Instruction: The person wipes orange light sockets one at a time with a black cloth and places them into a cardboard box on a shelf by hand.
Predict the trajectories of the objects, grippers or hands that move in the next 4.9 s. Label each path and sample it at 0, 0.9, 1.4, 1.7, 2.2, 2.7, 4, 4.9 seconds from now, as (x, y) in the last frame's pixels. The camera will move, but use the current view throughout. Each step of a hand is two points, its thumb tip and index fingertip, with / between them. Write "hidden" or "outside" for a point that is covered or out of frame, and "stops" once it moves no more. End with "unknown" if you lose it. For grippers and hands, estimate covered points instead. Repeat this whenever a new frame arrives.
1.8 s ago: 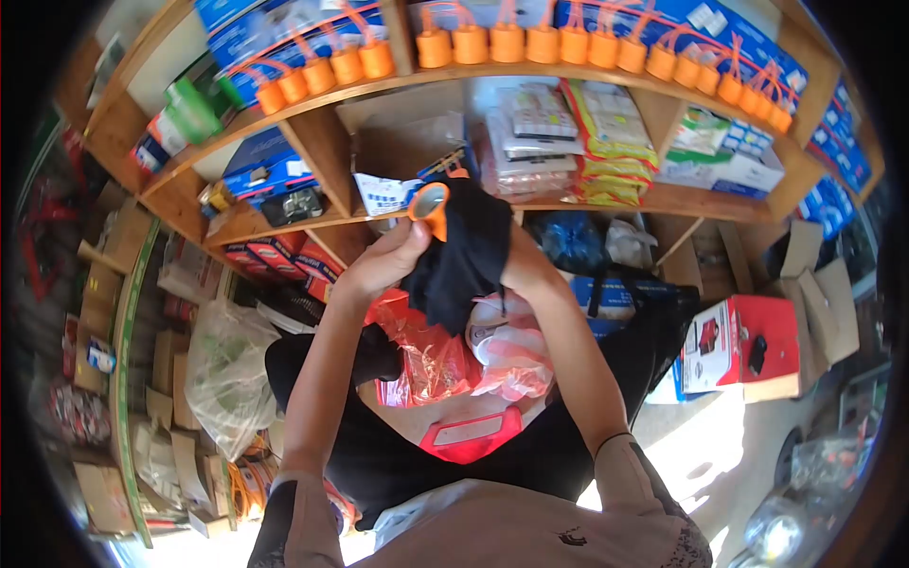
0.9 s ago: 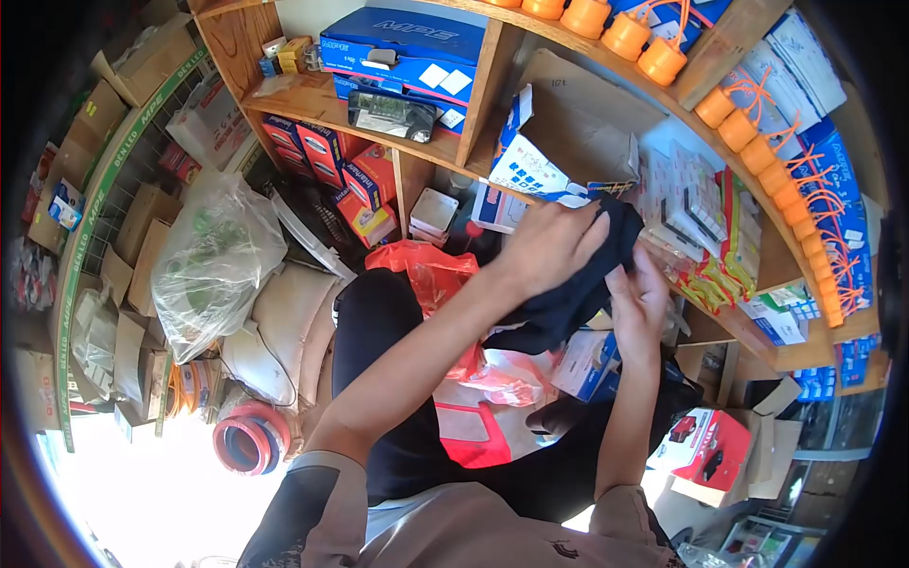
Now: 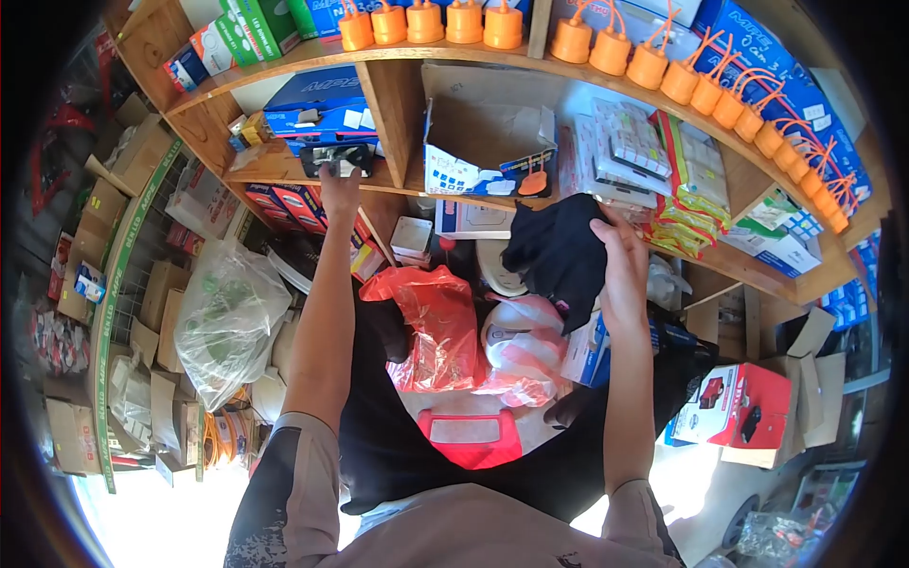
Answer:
black cloth: (560, 256) (541, 261) (493, 283) (505, 275) (485, 295) hidden (528, 278) (575, 257)
orange light socket: hidden hidden hidden hidden hidden hidden (547, 221) (460, 173)
left hand: (357, 169)/(334, 163) (385, 180)/(393, 171) (496, 205)/(498, 213) (496, 203)/(511, 192) (516, 230)/(516, 199) (528, 232)/(508, 188) (543, 225)/(533, 202) (477, 171)/(467, 159)
right hand: (598, 223)/(594, 205) (564, 224)/(560, 201) (497, 233)/(510, 206) (532, 224)/(537, 201) (546, 222)/(543, 221) (561, 236)/(564, 221) (571, 210)/(563, 210) (641, 199)/(617, 215)

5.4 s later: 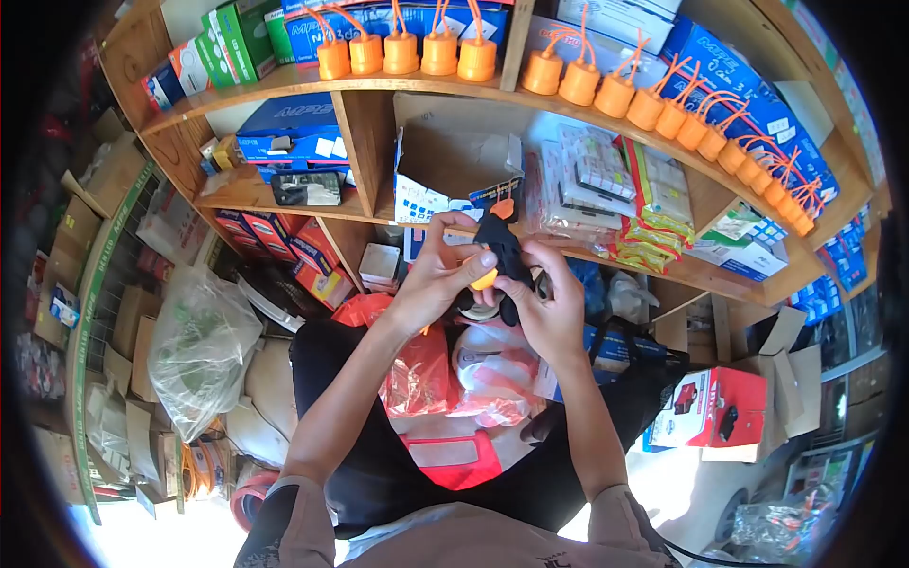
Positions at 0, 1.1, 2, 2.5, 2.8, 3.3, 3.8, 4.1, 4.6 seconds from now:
black cloth: (504, 256) (702, 149) (659, 169) stops
orange light socket: (483, 274) (449, 296) (451, 303) (559, 255) (431, 225) (388, 196) (366, 243) stops
open blue and white cardboard box: (457, 173) (457, 173) (457, 173) (459, 173) (451, 191) (444, 183) (438, 191) (438, 197) (449, 237)
orange light socket: (477, 60) (477, 60) (477, 60) (477, 60) (477, 60) (477, 60) (477, 60) (467, 72) (425, 258)
left hand: (495, 255)/(476, 226) (436, 292)/(434, 296) (459, 311)/(433, 261) (428, 190)/(397, 193) (387, 212)/(389, 208) (376, 220)/(385, 225) (373, 211)/(382, 226) (362, 226)/(377, 242) (363, 266)/(389, 276)
right hand: (505, 275)/(519, 242) (656, 210)/(685, 196) (473, 337)/(468, 290) (550, 264)/(576, 239) (433, 234)/(452, 202) (395, 203)/(395, 187) (424, 59)/(458, 55) (452, 54)/(494, 56) (430, 269)/(438, 251)

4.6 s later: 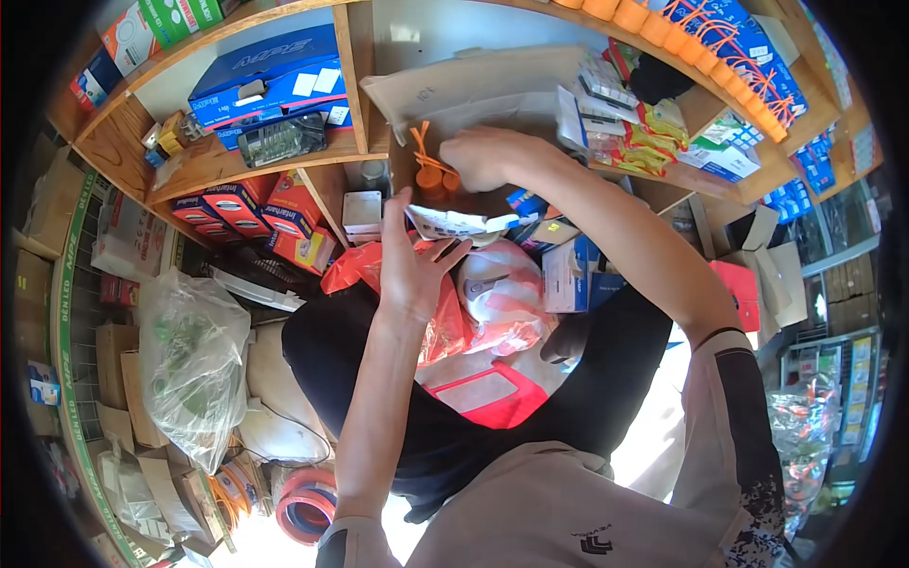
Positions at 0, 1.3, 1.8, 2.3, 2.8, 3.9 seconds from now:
open blue and white cardboard box: (476, 153) (474, 128) (470, 120) (457, 119) (448, 123) (441, 121)
orange light socket: (450, 180) (435, 160) stops
orange light socket: hidden (480, 119) (469, 147) (445, 144) stops
orange light socket: outside outside outside outside outside (472, 99)
left hand: (403, 193)/(422, 204) (422, 175)/(425, 183) (401, 164)/(415, 174) (381, 164)/(402, 174) (371, 175)/(388, 172) (388, 175)/(400, 170)
right hand: (466, 189)/(467, 170) (494, 139)/(491, 104) (485, 156)/(479, 140) (421, 19)/(439, 22) outside outside

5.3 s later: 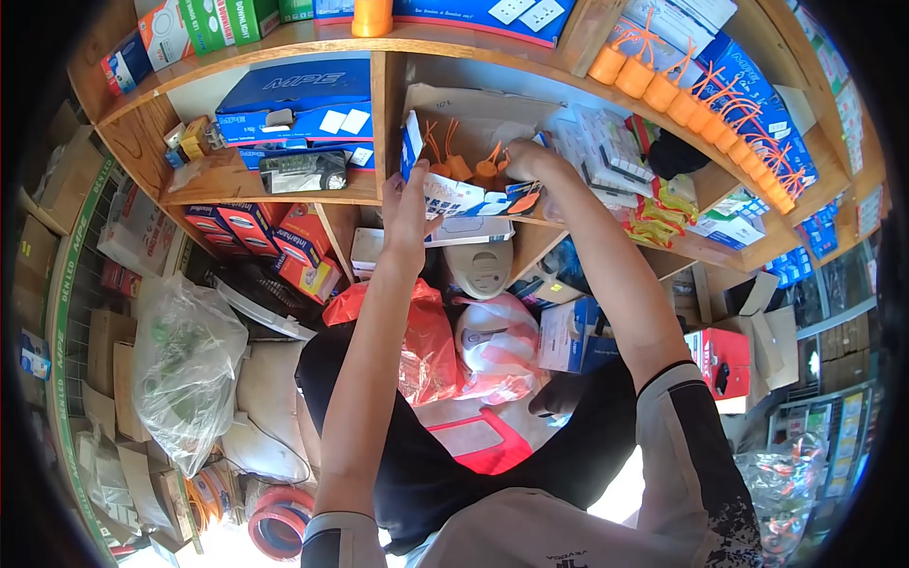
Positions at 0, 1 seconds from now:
right hand: (508, 176)/(509, 163) (463, 150)/(468, 136)

